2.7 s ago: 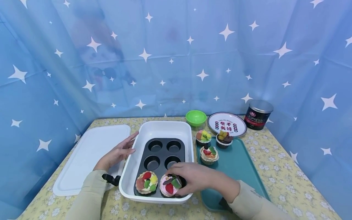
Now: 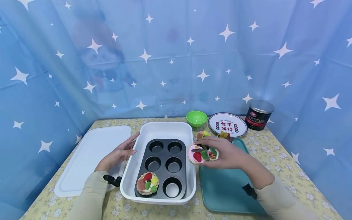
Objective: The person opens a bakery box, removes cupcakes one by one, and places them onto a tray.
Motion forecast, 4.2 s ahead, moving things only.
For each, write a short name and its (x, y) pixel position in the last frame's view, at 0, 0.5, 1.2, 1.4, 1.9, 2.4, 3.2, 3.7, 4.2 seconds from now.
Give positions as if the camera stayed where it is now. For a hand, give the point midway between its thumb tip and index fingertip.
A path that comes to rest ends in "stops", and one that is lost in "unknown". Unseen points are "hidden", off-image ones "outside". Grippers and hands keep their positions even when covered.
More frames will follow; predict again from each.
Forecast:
pink-frosted strawberry cupcake: (199, 154) (214, 147) (230, 141) (232, 143) (231, 148) (230, 153) stops
right hand: (203, 155) (220, 147) (237, 142) (237, 143) (237, 148) (236, 152) (235, 154) (236, 153) (232, 148)

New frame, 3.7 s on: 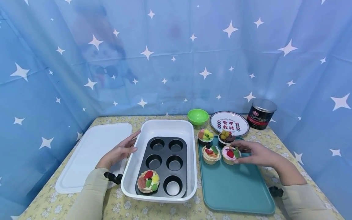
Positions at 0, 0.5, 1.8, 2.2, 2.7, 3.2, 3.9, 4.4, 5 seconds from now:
cream cupcake with mixed fruit topping: (149, 182) (149, 182) (149, 182) (149, 182) (148, 182) (148, 184) (150, 182) (151, 179) (153, 174)
right hand: (237, 152) (234, 148) (157, 180) (154, 183) (151, 184) (153, 185) (154, 183) (154, 180) (157, 177)

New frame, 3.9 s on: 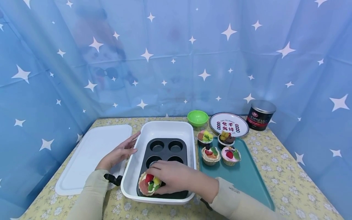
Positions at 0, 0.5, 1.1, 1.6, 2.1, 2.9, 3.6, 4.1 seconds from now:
cream cupcake with mixed fruit topping: (150, 183) (150, 180) (152, 176) (162, 166) (184, 159) (215, 159) (216, 170) (215, 177)
right hand: (153, 184) (154, 181) (156, 177) (167, 168) (189, 161) (219, 160) (222, 169) (220, 176)

